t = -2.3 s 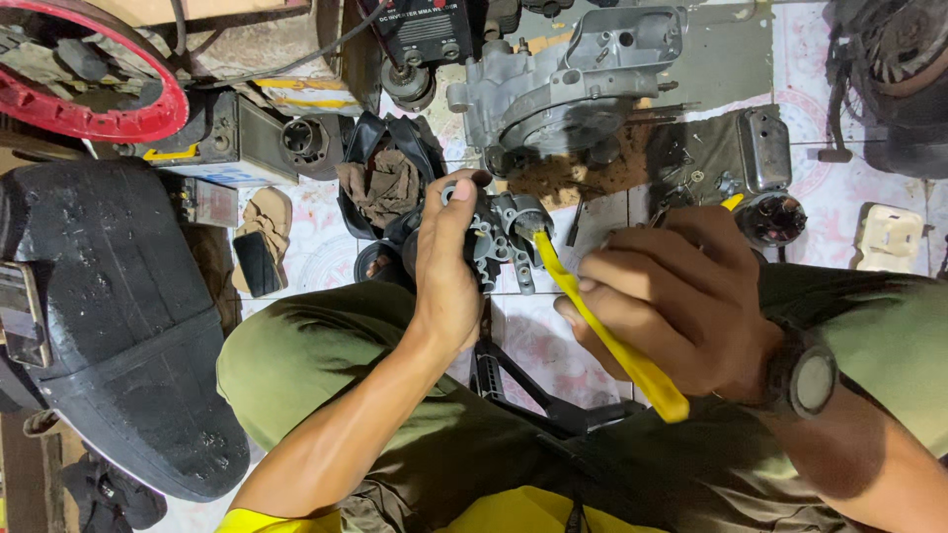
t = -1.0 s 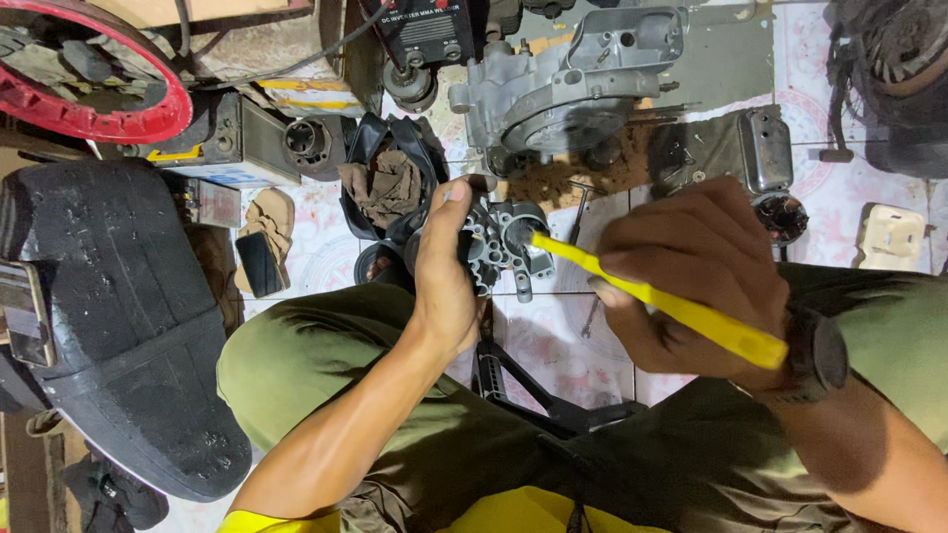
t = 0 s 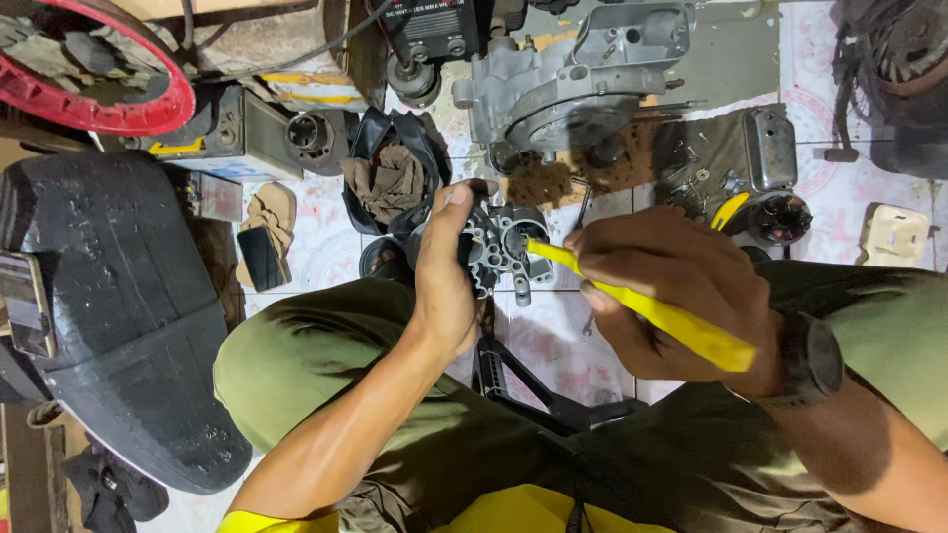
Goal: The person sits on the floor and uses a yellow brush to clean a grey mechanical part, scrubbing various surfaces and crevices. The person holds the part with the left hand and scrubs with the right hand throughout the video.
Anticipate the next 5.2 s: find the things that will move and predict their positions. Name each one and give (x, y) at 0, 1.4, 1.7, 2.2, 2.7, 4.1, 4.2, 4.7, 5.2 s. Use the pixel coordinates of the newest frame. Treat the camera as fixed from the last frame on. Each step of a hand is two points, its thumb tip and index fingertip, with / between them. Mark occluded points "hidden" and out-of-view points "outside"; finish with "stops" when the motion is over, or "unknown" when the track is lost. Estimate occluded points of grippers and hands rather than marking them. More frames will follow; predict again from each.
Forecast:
yellow toothbrush: (634, 301) (609, 306) (602, 298) (598, 260) (603, 281) (583, 285) (586, 289) (612, 265) (591, 258)
left hand: (460, 194)/(473, 209) (462, 189)/(486, 196) (459, 185)/(470, 184) (463, 185)/(473, 188) (462, 185)/(479, 187) (467, 188)/(484, 182) (466, 186)/(483, 183) (467, 186)/(501, 174) (465, 186)/(484, 186)
right hand: (596, 294)/(591, 265) (592, 307)/(569, 270) (582, 298)/(565, 264) (576, 254)/(563, 234) (581, 288)/(559, 248) (572, 272)/(548, 245) (578, 272)/(548, 246) (583, 269)/(567, 230) (570, 262)/(565, 234)

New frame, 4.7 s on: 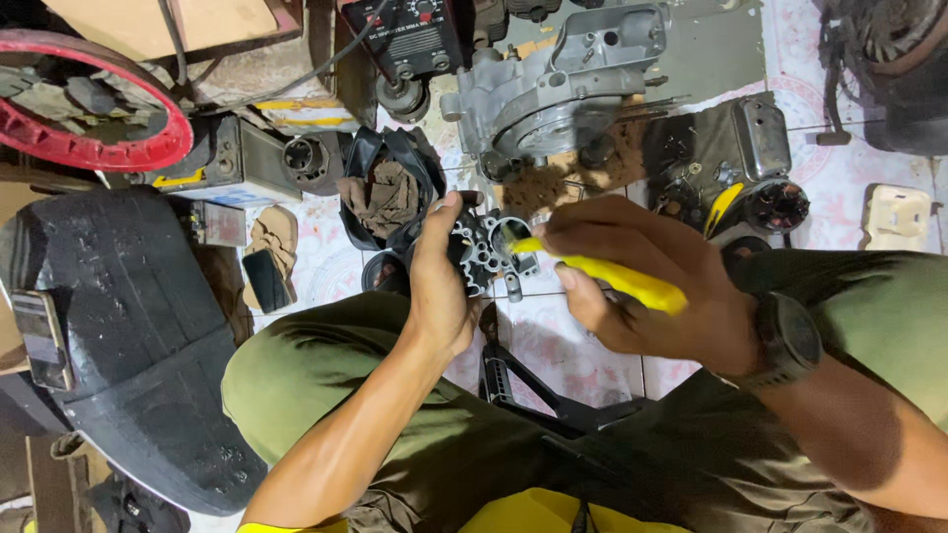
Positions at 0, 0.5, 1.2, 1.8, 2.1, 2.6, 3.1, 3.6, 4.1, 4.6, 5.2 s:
yellow toothbrush: (595, 268) (575, 263) (568, 268) (570, 264) (569, 268) (593, 292) (579, 271) (582, 294) (572, 277) (583, 279) (586, 282)
left hand: (455, 197)/(489, 184) (454, 198)/(472, 197) (461, 200)/(486, 193) (455, 201)/(473, 199) (452, 198)/(474, 193) (458, 195)/(494, 189) (455, 196)/(489, 187) (443, 189)/(479, 195) (439, 192)/(476, 186) (441, 188)/(480, 180) (438, 187)/(482, 197)
right hand: (569, 273)/(549, 236) (555, 267)/(547, 241) (554, 274)/(547, 244) (544, 270)/(551, 246) (543, 273)/(545, 245) (559, 289)/(556, 261) (554, 276)/(553, 247) (549, 282)/(569, 272) (542, 282)/(560, 258) (535, 276)/(572, 253) (538, 281)/(574, 261)

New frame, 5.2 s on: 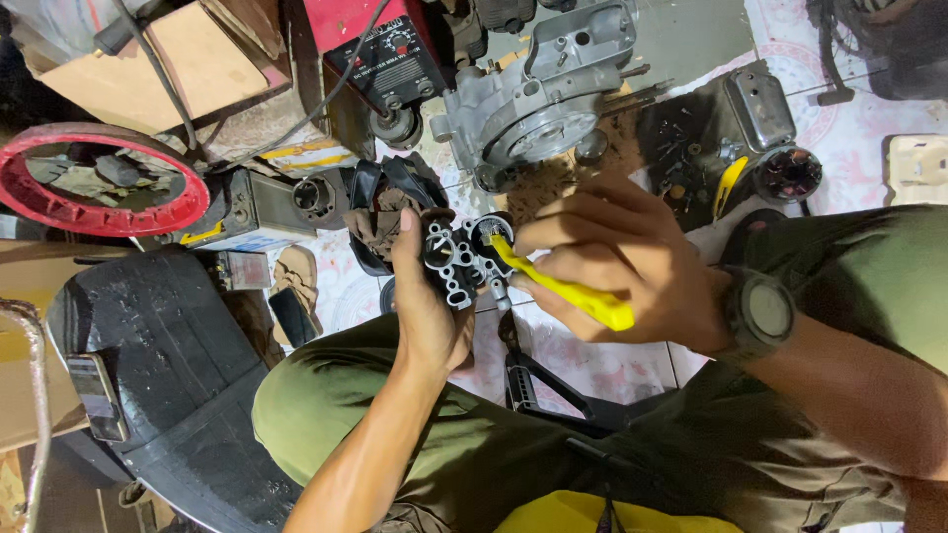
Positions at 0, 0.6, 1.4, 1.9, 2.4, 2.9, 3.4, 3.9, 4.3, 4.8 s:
yellow toothbrush: (555, 286) (553, 284) (567, 292) (574, 293) (554, 295) (561, 302) (568, 288) (554, 294) (564, 295) (566, 287)
grey carburetor body: (465, 259) (463, 258) (465, 258) (462, 257) (452, 265) (449, 272) (453, 263) stops
left hand: (407, 217)/(454, 219) (411, 221)/(431, 219) (410, 221)/(428, 218) (407, 220)/(422, 217) (401, 235)/(413, 225) (399, 241)/(412, 224) (406, 230)/(420, 224) (402, 237)/(412, 229) (415, 239)/(418, 225) (425, 238)/(426, 224)
right hand: (511, 291)/(538, 268) (505, 284)/(537, 272) (515, 281)/(554, 280) (520, 277)/(559, 276) (504, 286)/(543, 283) (517, 295)/(546, 282) (515, 280)/(564, 279) (503, 285)/(547, 281) (517, 278)/(556, 285) (512, 268)/(554, 285)

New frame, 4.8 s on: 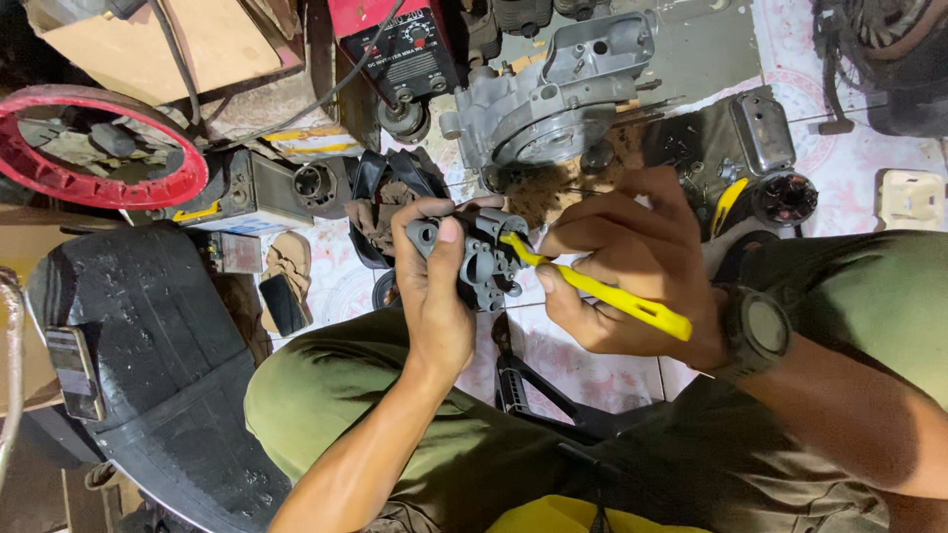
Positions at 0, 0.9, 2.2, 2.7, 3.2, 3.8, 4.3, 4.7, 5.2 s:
yellow toothbrush: (592, 287) (599, 281) (596, 275) (604, 259) (603, 258) (602, 267) (592, 261) (615, 246) (612, 252)
grey carburetor body: (480, 258) (481, 260) (481, 259) (491, 259) (491, 259) (488, 256) (485, 258) (499, 255) (501, 252)
left hand: (450, 227)/(450, 213) (452, 230)/(454, 220) (445, 219)/(452, 205) (457, 223)/(461, 211) (458, 224)/(462, 212) (453, 216)/(458, 208) (450, 219)/(457, 211) (461, 216)/(467, 210) (465, 210)/(470, 207)
right hand: (539, 264)/(580, 284) (540, 260)/(556, 256) (535, 268)/(562, 259) (539, 258)/(578, 246) (533, 261)/(576, 239) (540, 278)/(569, 252) (522, 272)/(564, 242) (540, 242)/(593, 236) (548, 262)/(569, 239)

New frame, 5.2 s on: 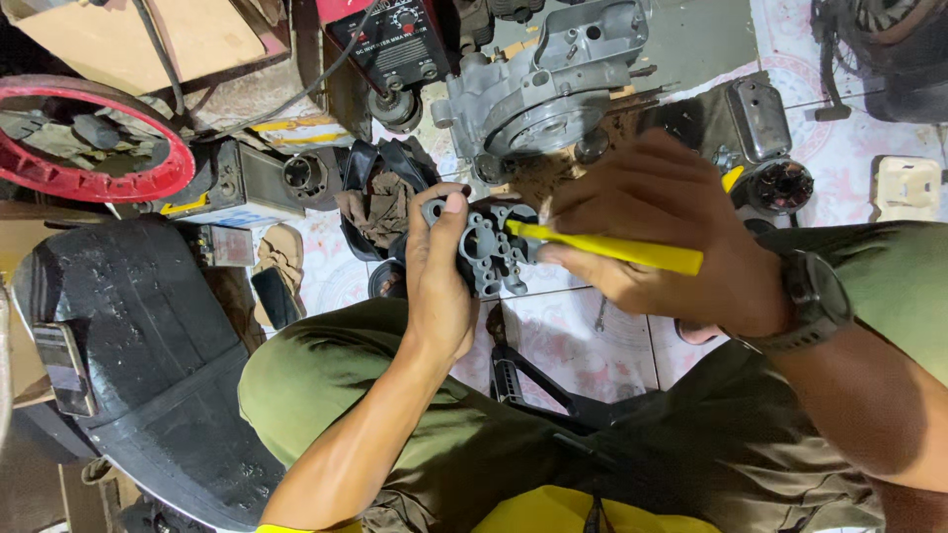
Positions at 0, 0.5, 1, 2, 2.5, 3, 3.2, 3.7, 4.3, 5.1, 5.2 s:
yellow toothbrush: (600, 244) (594, 241) (611, 223) (599, 287) (596, 283) (595, 277) (597, 264) (587, 254) (593, 256) (588, 255) (581, 259)
grey carburetor body: (489, 244) (488, 247) (504, 248) (488, 237) (475, 235) (481, 237) (475, 236) stops
left hand: (451, 202)/(457, 198) (452, 203)/(463, 203) (469, 204)/(478, 201) (444, 203)/(467, 191) (422, 205)/(448, 193) (433, 207)/(450, 197) (429, 209)/(441, 198) (421, 212)/(433, 199) (421, 209)/(435, 199) (426, 203)/(444, 197) (421, 199)/(441, 193)
right hand: (535, 254)/(556, 231) (526, 246)/(563, 230) (545, 233)/(579, 215) (567, 274)/(542, 255) (556, 275)/(544, 245) (545, 285)/(541, 238) (549, 268)/(558, 246) (541, 276)/(536, 239) (546, 270)/(545, 236) (550, 265)/(559, 240) (541, 271)/(549, 245)

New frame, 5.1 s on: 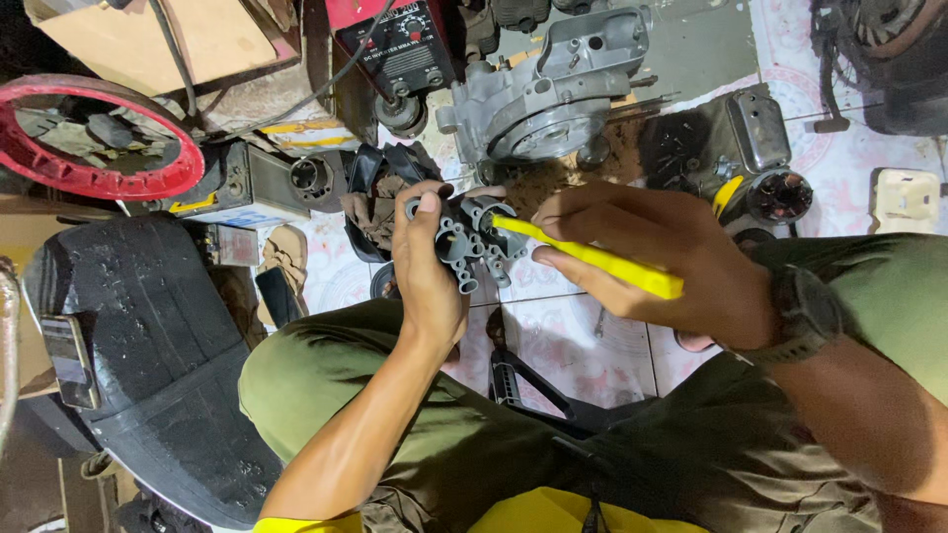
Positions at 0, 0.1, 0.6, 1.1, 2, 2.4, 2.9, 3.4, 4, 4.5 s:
yellow toothbrush: (582, 253) (574, 256) (595, 247) (585, 260) (593, 250) (587, 260) (606, 247) (598, 267) stops
left hand: (428, 202)/(445, 197) (422, 198)/(442, 193) (429, 196)/(444, 189) (435, 197)/(451, 193) (433, 195)/(447, 190) (437, 195)/(453, 195) (447, 194)/(463, 192) (452, 193)/(469, 192) (447, 194)/(464, 195) (432, 193)/(454, 192)
right hand: (546, 263)/(554, 237) (536, 268)/(544, 242) (566, 262)/(560, 233) (548, 276)/(553, 239) (560, 255)/(559, 236) (547, 271)/(561, 241) (579, 250)/(568, 233) (547, 274)/(567, 244) (550, 274)/(573, 252) (589, 284)/(561, 256)

